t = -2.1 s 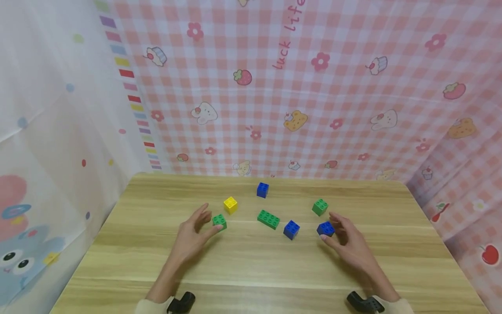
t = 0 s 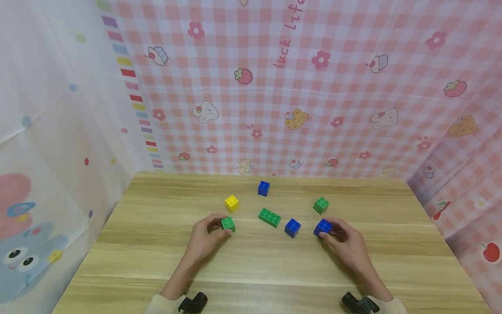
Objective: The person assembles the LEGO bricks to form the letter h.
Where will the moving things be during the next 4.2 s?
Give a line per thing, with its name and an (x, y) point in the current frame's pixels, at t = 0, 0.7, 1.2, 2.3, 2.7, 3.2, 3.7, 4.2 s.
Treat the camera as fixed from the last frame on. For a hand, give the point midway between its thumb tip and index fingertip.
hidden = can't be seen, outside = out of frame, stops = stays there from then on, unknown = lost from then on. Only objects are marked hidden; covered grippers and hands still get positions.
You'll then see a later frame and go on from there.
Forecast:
small green square LEGO brick: (228, 224) (235, 228) (240, 229) (252, 232) (256, 233) (261, 233) (265, 235) (267, 238)
blue square LEGO brick: (322, 229) (318, 226) (313, 223) (302, 221) (297, 221) (288, 222) (278, 225) (274, 229)
left hand: (229, 221) (236, 225) (241, 226) (252, 229) (256, 229) (261, 230) (264, 232) (268, 234)
right hand: (318, 223) (313, 220) (309, 218) (298, 218) (293, 217) (285, 217) (275, 222) (272, 225)

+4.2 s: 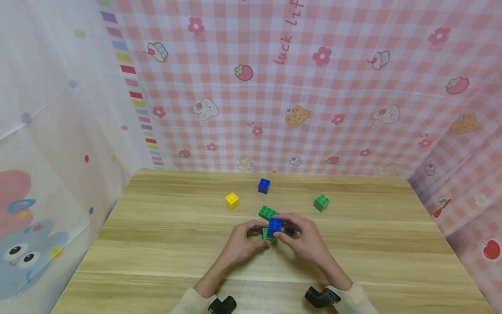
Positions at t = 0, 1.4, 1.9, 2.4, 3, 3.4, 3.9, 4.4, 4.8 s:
small green square LEGO brick: (267, 235) (273, 243) (273, 243) (273, 242) (273, 244) (273, 244) (272, 244) (272, 243) (271, 240)

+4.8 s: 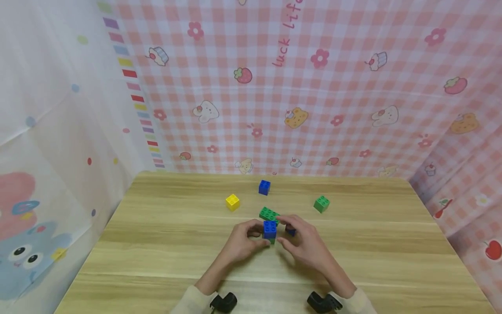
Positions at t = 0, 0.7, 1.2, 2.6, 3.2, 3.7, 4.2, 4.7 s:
left hand: (267, 232) (266, 226) (259, 217) (232, 199) (234, 199) (233, 200) (233, 203) (234, 207)
right hand: (275, 225) (281, 220) (286, 217) (288, 222) stops

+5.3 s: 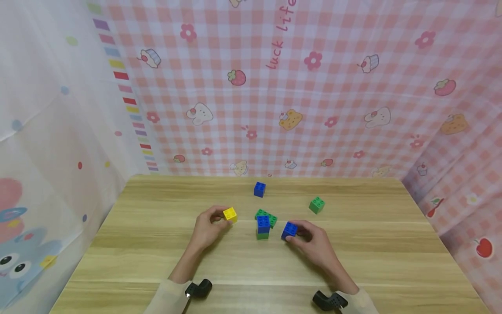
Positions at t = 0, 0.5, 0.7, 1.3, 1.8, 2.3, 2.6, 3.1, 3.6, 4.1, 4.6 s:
blue square LEGO brick: (289, 231) (289, 232) (289, 232) (287, 234) (286, 235) (284, 235) (283, 235) (278, 236) (275, 238) (272, 240) (268, 242)
yellow square LEGO brick: (230, 215) (232, 218) (232, 219) (235, 225) (238, 229) (242, 232) (244, 235) (249, 240) (252, 243) (257, 247) (259, 249)
left hand: (231, 212) (232, 216) (232, 218) (235, 224) (238, 227) (241, 231) (244, 234) (249, 238) (253, 241) (256, 245) (259, 246)
right hand: (285, 227) (284, 229) (284, 229) (283, 230) (281, 231) (280, 231) (279, 232) (275, 232) (272, 234) (268, 236) (264, 238)

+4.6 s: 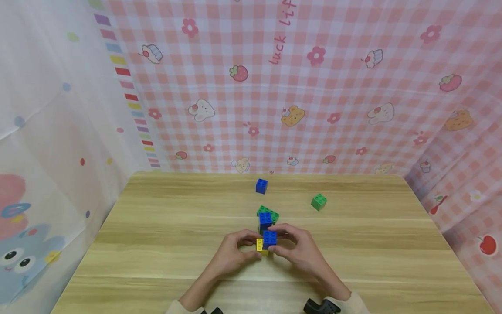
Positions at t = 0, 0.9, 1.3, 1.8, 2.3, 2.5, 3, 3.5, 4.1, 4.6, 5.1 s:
blue square LEGO brick: (270, 239) (265, 240) (265, 240) (265, 240) (264, 241) (265, 241) (265, 242) (265, 241) (262, 243) (257, 239) (250, 234)
yellow square LEGO brick: (260, 246) (265, 254) (266, 254) (266, 255) (266, 255) (266, 255) (266, 256) (266, 255) (263, 255) (258, 251) (252, 246)
left hand: (261, 243) (262, 244) (262, 244) (262, 244) (262, 244) (262, 244) (262, 244) (262, 244) (259, 245) (255, 242) (249, 238)
right hand: (266, 235) (263, 236) (263, 237) (262, 236) (262, 238) (262, 238) (262, 239) (262, 237) (269, 234) (274, 229) (278, 222)

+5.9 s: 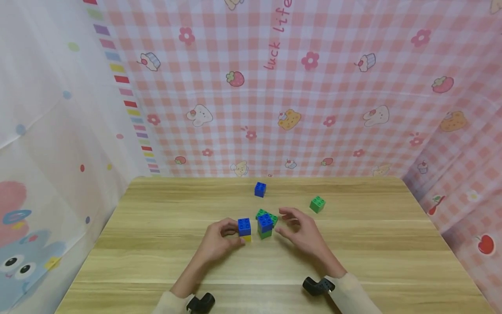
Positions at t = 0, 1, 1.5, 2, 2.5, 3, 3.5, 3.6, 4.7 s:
long flat green LEGO brick: (267, 215) (268, 216) (268, 216) (269, 217) (269, 217) (271, 215) (274, 210) (273, 209) (255, 212)
left hand: (243, 231) (242, 230) (242, 230) (242, 230) (242, 230) (243, 227) (239, 218) (239, 217) (244, 212)
right hand: (276, 216) (271, 218) (271, 218) (272, 218) (273, 218) (275, 217) (279, 212) (278, 211) (261, 211)

